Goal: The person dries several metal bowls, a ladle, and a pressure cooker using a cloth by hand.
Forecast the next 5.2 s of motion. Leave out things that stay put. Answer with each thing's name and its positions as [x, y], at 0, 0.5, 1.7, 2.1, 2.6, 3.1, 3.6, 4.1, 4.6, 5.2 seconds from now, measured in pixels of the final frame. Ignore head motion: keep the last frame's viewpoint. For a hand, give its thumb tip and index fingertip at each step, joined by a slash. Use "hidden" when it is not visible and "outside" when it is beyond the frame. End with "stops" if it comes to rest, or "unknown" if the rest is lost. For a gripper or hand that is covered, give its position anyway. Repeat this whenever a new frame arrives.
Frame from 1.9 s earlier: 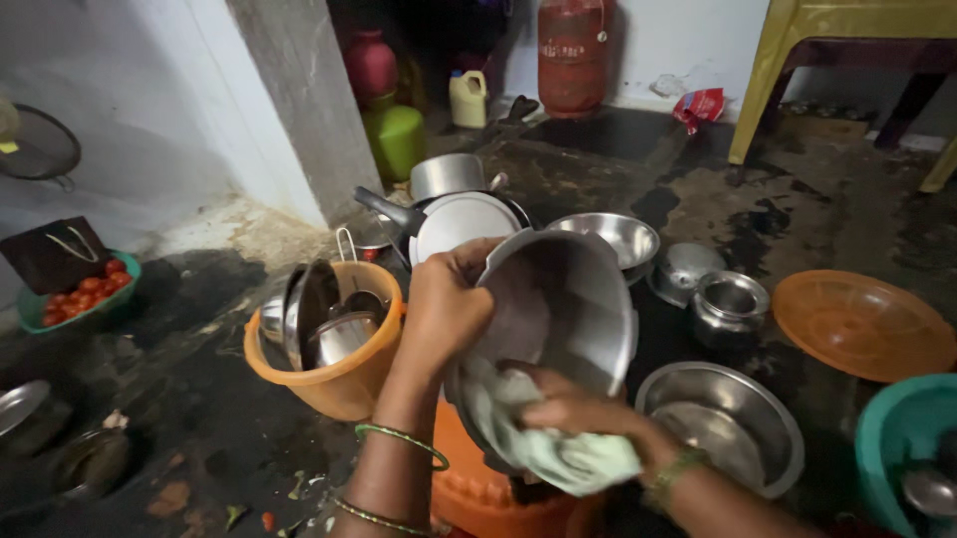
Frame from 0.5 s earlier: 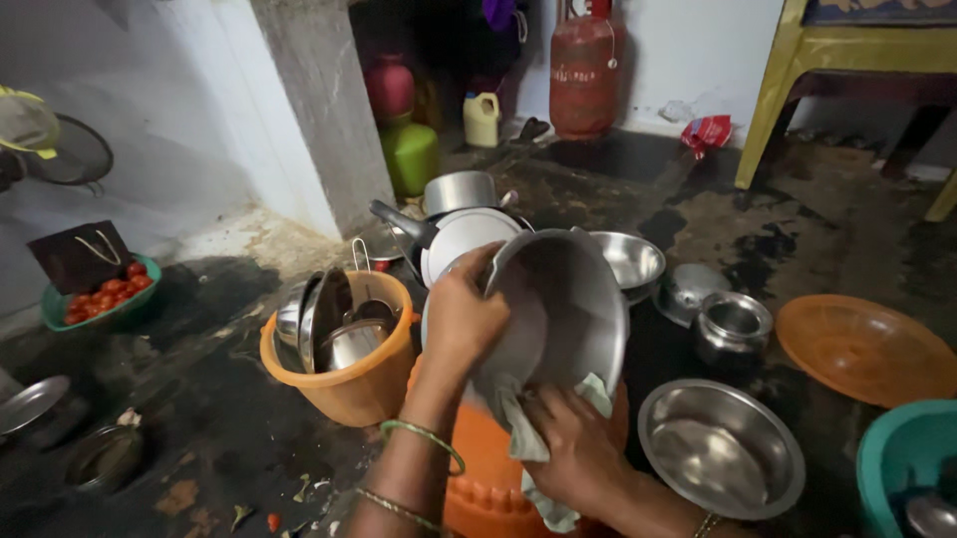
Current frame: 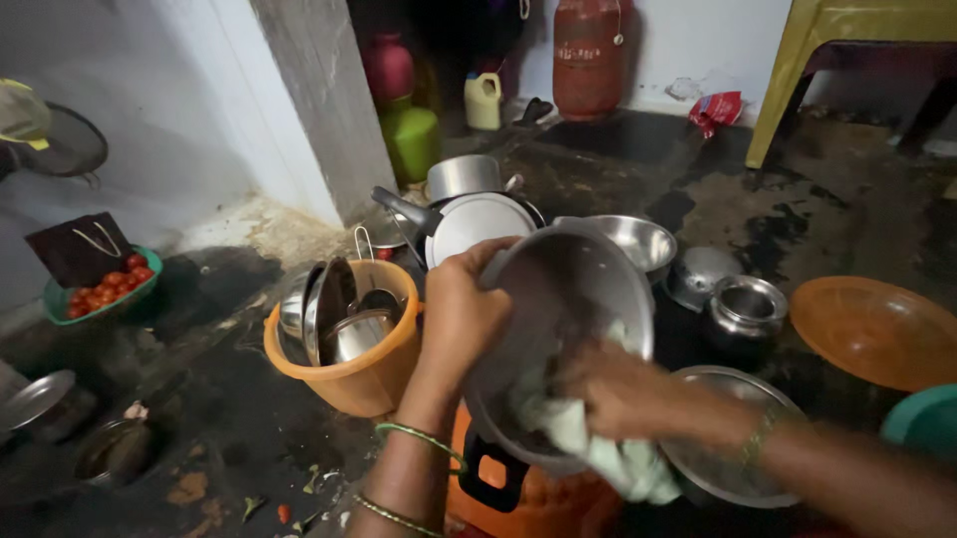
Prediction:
aluminium pressure cooker pot: [556, 344] [568, 346] [584, 328] [587, 329] [586, 343] [585, 346] [587, 353] [592, 352] [585, 346] [587, 354]
pale green cloth: [595, 436] [568, 461] [552, 418] [553, 407] [572, 478] [544, 437] [546, 418] [547, 402] [558, 435] [570, 422]
left hand: [495, 293]/[514, 241] [528, 287]/[555, 242] [508, 305]/[499, 249] [520, 294]/[464, 231] [517, 276]/[501, 233] [538, 273]/[512, 250] [558, 260]/[512, 252] [542, 262]/[502, 239] [529, 261]/[497, 246] [544, 271]/[509, 247]
right hand: [582, 437]/[553, 402] [536, 429]/[522, 403] [538, 432]/[549, 392] [541, 431]/[548, 389] [567, 466]/[539, 437] [512, 409]/[510, 363] [517, 382]/[501, 369] [527, 354]/[517, 335] [509, 362]/[506, 345] [553, 370]/[530, 336]

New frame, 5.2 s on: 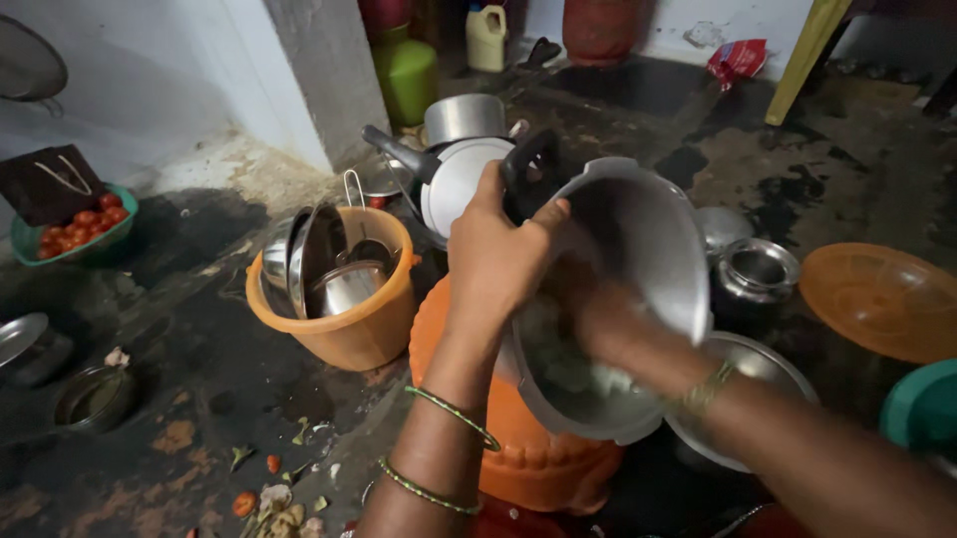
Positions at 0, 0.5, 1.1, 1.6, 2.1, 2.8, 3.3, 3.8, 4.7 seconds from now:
aluminium pressure cooker pot: [603, 296] [599, 292] [602, 290] [597, 291] [606, 291] [601, 281] [566, 273] [534, 301] [543, 295]
pale green cloth: [576, 366] [581, 383] [564, 383] [567, 355] [570, 339] [573, 320] [605, 333] [671, 299] [757, 218]
left hand: [560, 202]/[520, 175] [549, 196]/[512, 176] [550, 197]/[511, 175] [547, 199]/[504, 173] [559, 197]/[514, 163] [532, 195]/[491, 178] [483, 205]/[439, 188] [447, 280]/[419, 281] [581, 301]/[556, 299]
right hand: [560, 314]/[537, 277] [541, 314]/[518, 299] [537, 311]/[517, 294] [529, 300]/[529, 270] [530, 311]/[512, 292] [553, 304]/[579, 291] [543, 326]/[551, 322] [618, 251]/[596, 266] [793, 200]/[765, 170]

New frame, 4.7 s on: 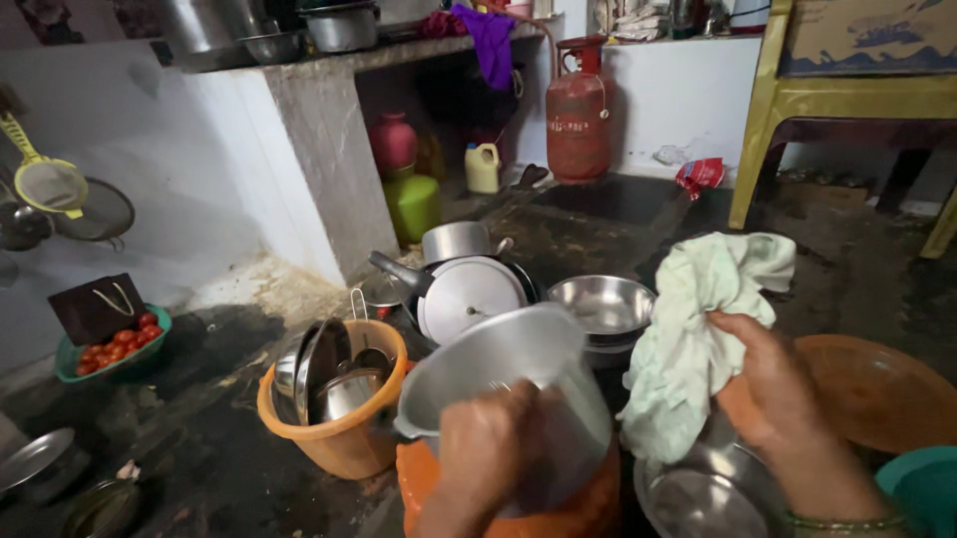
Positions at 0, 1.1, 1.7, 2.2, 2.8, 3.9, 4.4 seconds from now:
aluminium pressure cooker pot: [516, 400] [563, 463] [562, 439] [586, 440] [588, 462] [590, 443] [586, 439]
pale green cloth: [695, 329] [537, 362] [620, 341] [626, 322] [594, 320] stops
left hand: [549, 406]/[528, 404] [506, 358]/[502, 364] [505, 358]/[495, 380] [537, 355]/[526, 368] [555, 359]/[545, 359] [516, 383]/[511, 361] [542, 407]/[531, 392]
right hand: [720, 315]/[696, 289] [566, 361]/[537, 328] [599, 333]/[590, 314] [613, 306]/[605, 285] [616, 326]/[611, 303] [602, 296]/[594, 304] [615, 300]/[606, 298]

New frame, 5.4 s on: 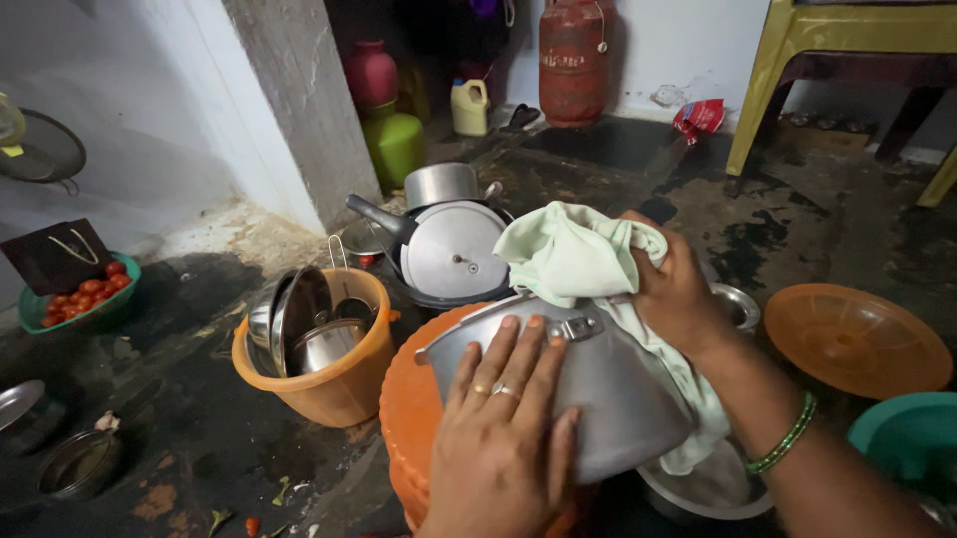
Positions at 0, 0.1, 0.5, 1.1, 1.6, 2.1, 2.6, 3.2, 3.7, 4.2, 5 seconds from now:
pale green cloth: [586, 266] [586, 263] [594, 263] [600, 255] [595, 260] [603, 256] [592, 262] [604, 265] [609, 263] [621, 267] [605, 267]
left hand: [568, 412]/[550, 338] [550, 416]/[527, 341] [446, 387]/[447, 379] [545, 412]/[484, 344] [627, 484]/[613, 387] [540, 362]/[520, 316] [551, 333]/[546, 317] [562, 336]/[566, 307] [562, 337]/[557, 318] [565, 330]/[554, 322] [552, 316]/[529, 327]
right hand: [618, 268]/[621, 229] [620, 268]/[618, 230] [629, 269]/[622, 231] [654, 277]/[642, 224] [620, 274]/[618, 232] [655, 281]/[636, 238] [625, 283]/[637, 234] [639, 282]/[635, 236] [648, 288]/[641, 233] [659, 280]/[654, 240] [633, 287]/[636, 239]

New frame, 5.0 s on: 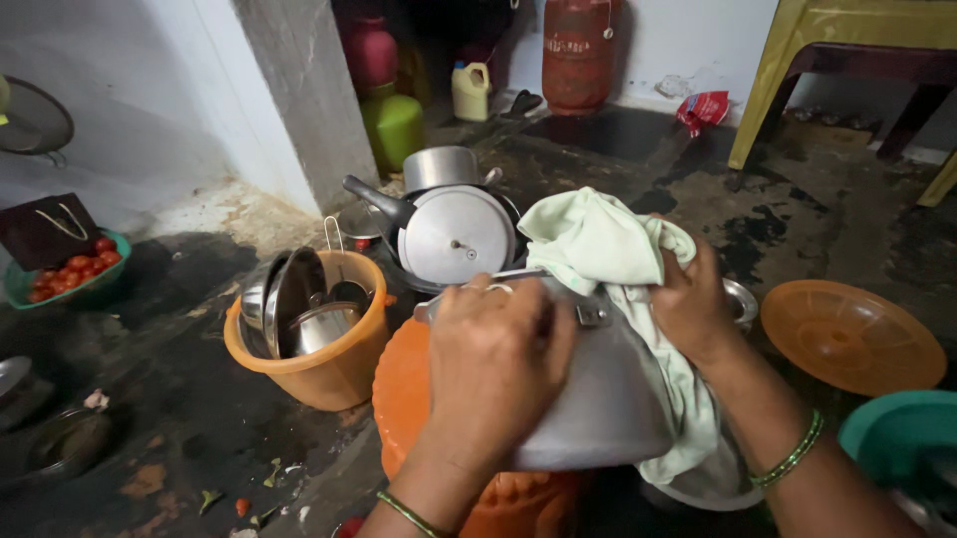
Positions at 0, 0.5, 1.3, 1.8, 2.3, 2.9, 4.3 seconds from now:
aluminium pressure cooker pot: [565, 377] [575, 380] [573, 379] [569, 381] [564, 399] [566, 394] [560, 388]
pale green cloth: [610, 254] [646, 246] [614, 248] [615, 250] [616, 276] [628, 279] [653, 265]
left hand: [563, 304]/[540, 314] [520, 295]/[493, 314] [511, 297]/[493, 317] [514, 300]/[494, 321] [515, 303]/[500, 313] [509, 296]/[493, 308] [506, 289]/[492, 302]
right hand: [638, 275]/[643, 226] [664, 256]/[655, 229] [601, 268]/[604, 219] [613, 265]/[598, 220] [615, 273]/[600, 241] [619, 283]/[609, 250] [624, 283]/[619, 247]

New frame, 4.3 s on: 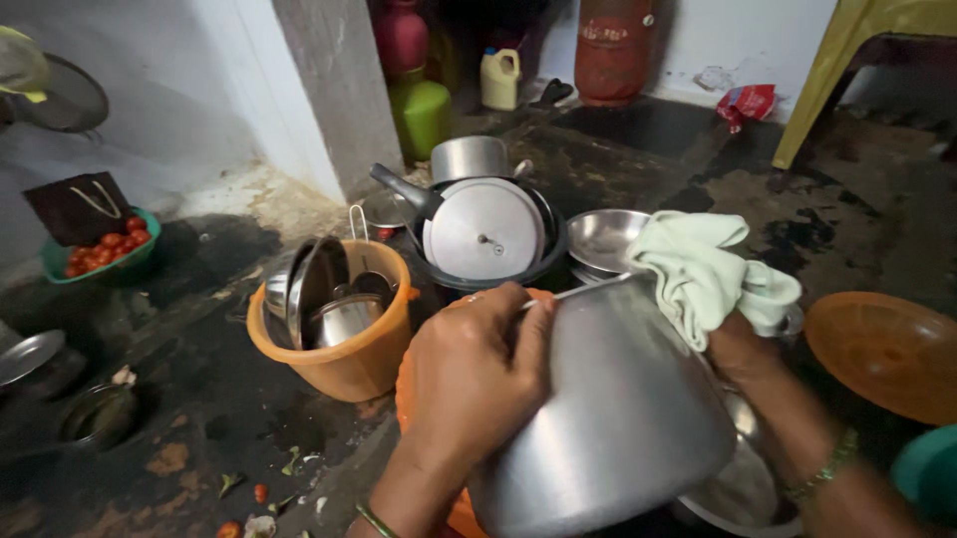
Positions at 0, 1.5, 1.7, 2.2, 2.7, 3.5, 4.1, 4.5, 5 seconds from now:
aluminium pressure cooker pot: [601, 407] [595, 422] [600, 421] [583, 382] [571, 393] [567, 416] [608, 432] [626, 426] [634, 446]
pale green cloth: [703, 272] [645, 302] [679, 327] [709, 314] [686, 299] hidden hidden hidden hidden
left hand: [546, 294]/[529, 307] [555, 302]/[532, 312] [568, 307]/[544, 318] [513, 299]/[497, 310] [522, 316]/[478, 324] [491, 310]/[482, 312] [529, 364]/[528, 387] [494, 332]/[513, 360] [559, 386]/[545, 355]
right hand: [670, 290]/[665, 251] [632, 289]/[678, 208] [697, 261]/[723, 192] [654, 256]/[680, 190] [632, 257]/[638, 199] unknown

